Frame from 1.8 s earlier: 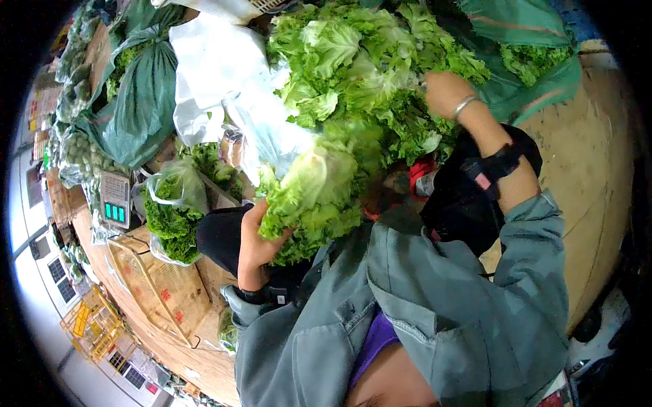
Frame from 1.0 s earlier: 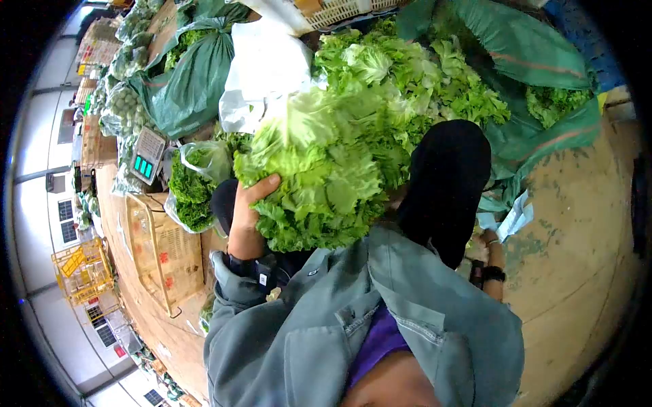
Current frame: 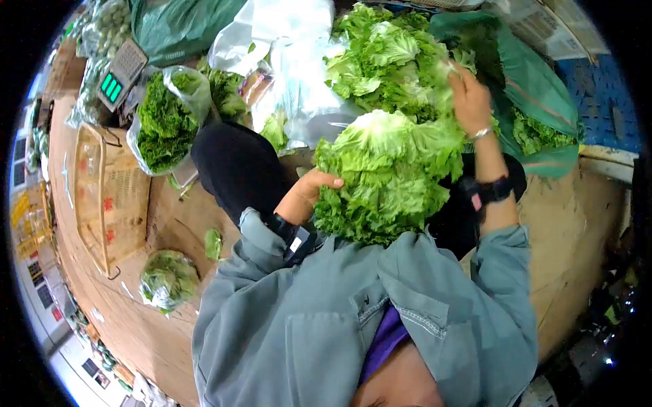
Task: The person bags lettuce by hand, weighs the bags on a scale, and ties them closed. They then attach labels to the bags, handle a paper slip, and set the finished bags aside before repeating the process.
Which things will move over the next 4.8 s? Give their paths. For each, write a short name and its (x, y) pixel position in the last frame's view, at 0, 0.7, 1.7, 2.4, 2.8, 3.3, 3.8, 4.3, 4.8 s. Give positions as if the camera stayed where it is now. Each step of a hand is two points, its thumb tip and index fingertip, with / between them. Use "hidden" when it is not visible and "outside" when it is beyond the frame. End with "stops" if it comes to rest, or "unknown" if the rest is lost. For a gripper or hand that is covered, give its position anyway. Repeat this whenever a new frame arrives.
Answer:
head of green lettuce: (382, 175) (374, 167) (325, 151) (193, 148) (208, 76) (134, 123) (146, 128) (116, 124) (115, 120)
clear plastic bag of curly lettuce: (168, 119) (168, 119) (168, 119) (168, 119) (158, 110) (129, 111) (153, 120) (144, 111) (138, 109)
left hand: (338, 181)/(353, 171) (337, 174)/(347, 151) (281, 176)/(292, 133) (105, 162)/(124, 145) (115, 129)/(120, 132) (93, 133)/(101, 125) (102, 138)/(111, 132) (105, 147)/(110, 150) (107, 143)/(113, 148)
right hand: (441, 73)/(447, 63) (425, 11)/(436, 9) (379, 139)/(361, 99) (181, 104)/(187, 88) (205, 25)/(210, 32) (113, 97)/(132, 100) (135, 96)/(147, 86) (86, 152)/(87, 146) (97, 134)/(94, 117)

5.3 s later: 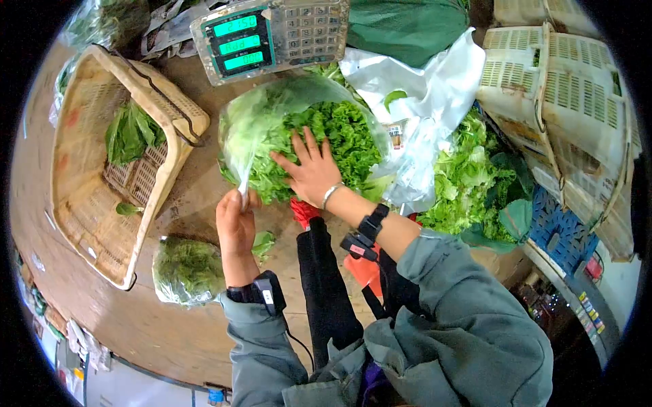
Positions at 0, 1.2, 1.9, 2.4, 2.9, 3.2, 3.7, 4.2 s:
clear plastic bag of curly lettuce: (301, 137) (302, 149) (274, 158) (301, 167) (282, 156) (273, 150) (275, 155) (295, 170)
left hand: (230, 190)/(245, 196) (278, 191)/(261, 179) (348, 163)/(343, 135) (257, 192)/(240, 193) (318, 199)/(319, 191) (315, 182)/(320, 177) (314, 188)/(320, 173) (309, 176)/(309, 181)
right hand: (284, 177)/(273, 148) (359, 168)/(357, 171) (413, 211)/(374, 186) (307, 194)/(294, 179) (290, 201)/(272, 199) (299, 213)/(285, 208) (294, 206)/(290, 204) (313, 179)/(293, 169)

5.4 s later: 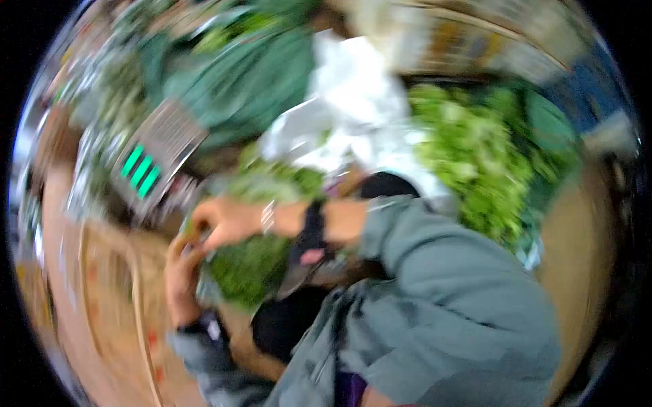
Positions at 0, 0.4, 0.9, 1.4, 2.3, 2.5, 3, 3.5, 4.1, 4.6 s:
clear plastic bag of curly lettuce: (257, 229) (302, 195) (294, 194) (289, 196) (308, 168) (306, 160) (311, 164) (308, 172) (309, 178) (309, 178)
left hand: (235, 209)/(235, 197) (258, 173)/(249, 174) (254, 182)/(248, 188) (251, 205)/(252, 218) (282, 163)/(282, 160) (283, 174)/(281, 168) (284, 165)/(278, 168) (278, 176)/(274, 174) (187, 319)/(191, 318) (262, 294)/(261, 292)
right hand: (243, 208)/(232, 189) (266, 167)/(259, 170) (256, 140)/(261, 142) (262, 164)/(268, 170) (287, 172)/(286, 168) (286, 181)/(288, 175) (300, 142)/(294, 136) (279, 159)/(277, 157) (362, 116)/(359, 108) (344, 162)/(343, 157)

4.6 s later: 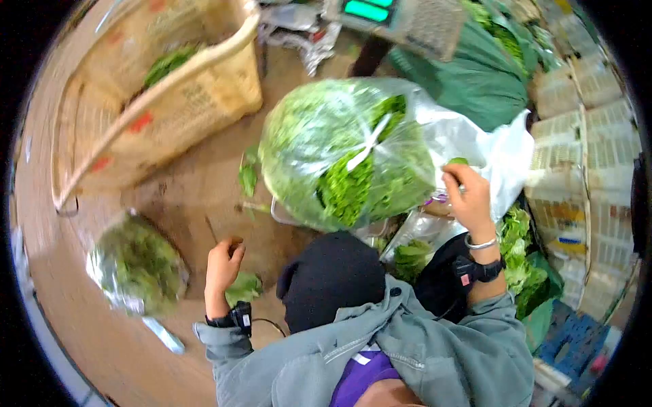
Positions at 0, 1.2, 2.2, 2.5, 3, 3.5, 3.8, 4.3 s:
clear plastic bag of curly lettuce: (346, 153) (347, 156) (357, 164) (340, 160) (347, 167) stops
tied bag of lettuce with white label: (135, 265) (135, 265) (135, 265) (135, 265) (135, 265) (135, 265) (135, 265) (131, 278)
left hand: (239, 249)/(236, 246) (365, 162)/(362, 150) (390, 144)/(376, 134) (368, 156)/(357, 146) (257, 179)/(255, 162) (128, 291)/(129, 287) (105, 274)/(106, 275) (100, 281)/(100, 288)
right hand: (438, 176)/(438, 170) (460, 227)/(459, 223) (446, 220)/(447, 216) (444, 221)/(444, 217) (441, 217)/(441, 214) (439, 208)/(440, 205) (437, 208)/(441, 206) (439, 180)/(440, 173)

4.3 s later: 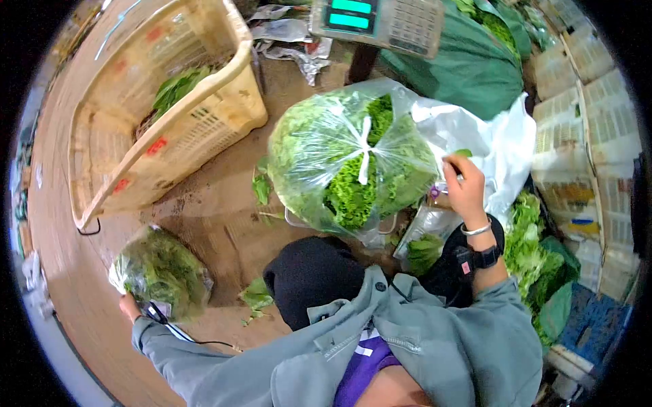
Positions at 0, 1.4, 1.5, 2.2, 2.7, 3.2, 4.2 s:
clear plastic bag of curly lettuce: (351, 158) (512, 297) (522, 297) (374, 182) (511, 323) (496, 328) (472, 323)
tied bag of lettuce with white label: (161, 275) (218, 378) (220, 384) (118, 296) (311, 82) (368, 65) (391, 80)
left hand: (129, 286)/(129, 293) outside outside (161, 379)/(159, 382) (308, 180)/(297, 190) (345, 119)/(342, 98) (310, 25)/(319, 13)
right hand: (432, 159)/(433, 153) (562, 341)/(567, 335) (562, 344)/(568, 338) (482, 246)/(485, 241) (527, 359)/(529, 360) (514, 381)/(518, 386) (499, 383)/(504, 382)

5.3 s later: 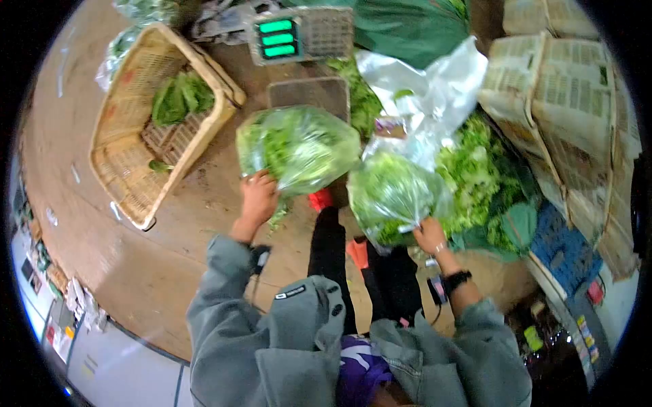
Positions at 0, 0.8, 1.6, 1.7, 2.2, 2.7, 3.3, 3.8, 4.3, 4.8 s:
clear plastic bag of curly lettuce: (395, 198) (308, 129) (313, 126) (313, 126) (313, 126) (313, 126) (313, 126) (313, 126) (313, 126) (321, 127)
tied bag of lettuce with white label: (296, 149) (248, 289) (255, 264) (245, 268) (78, 257) hidden (114, 31) (111, 24) (116, 26) (126, 29)
left hand: (279, 191)/(276, 185) (256, 321)/(254, 321) (259, 306)/(260, 307) (248, 307)/(250, 309) (82, 299)/(93, 309) unknown
right hand: (414, 226)/(420, 226) (319, 150)/(326, 144) (401, 236)/(404, 234) (413, 233)/(416, 235) (415, 225)/(412, 226) (315, 282)/(313, 283) (270, 298)/(273, 298) (233, 314)/(243, 317) (250, 260)/(255, 262) (330, 148)/(326, 142)

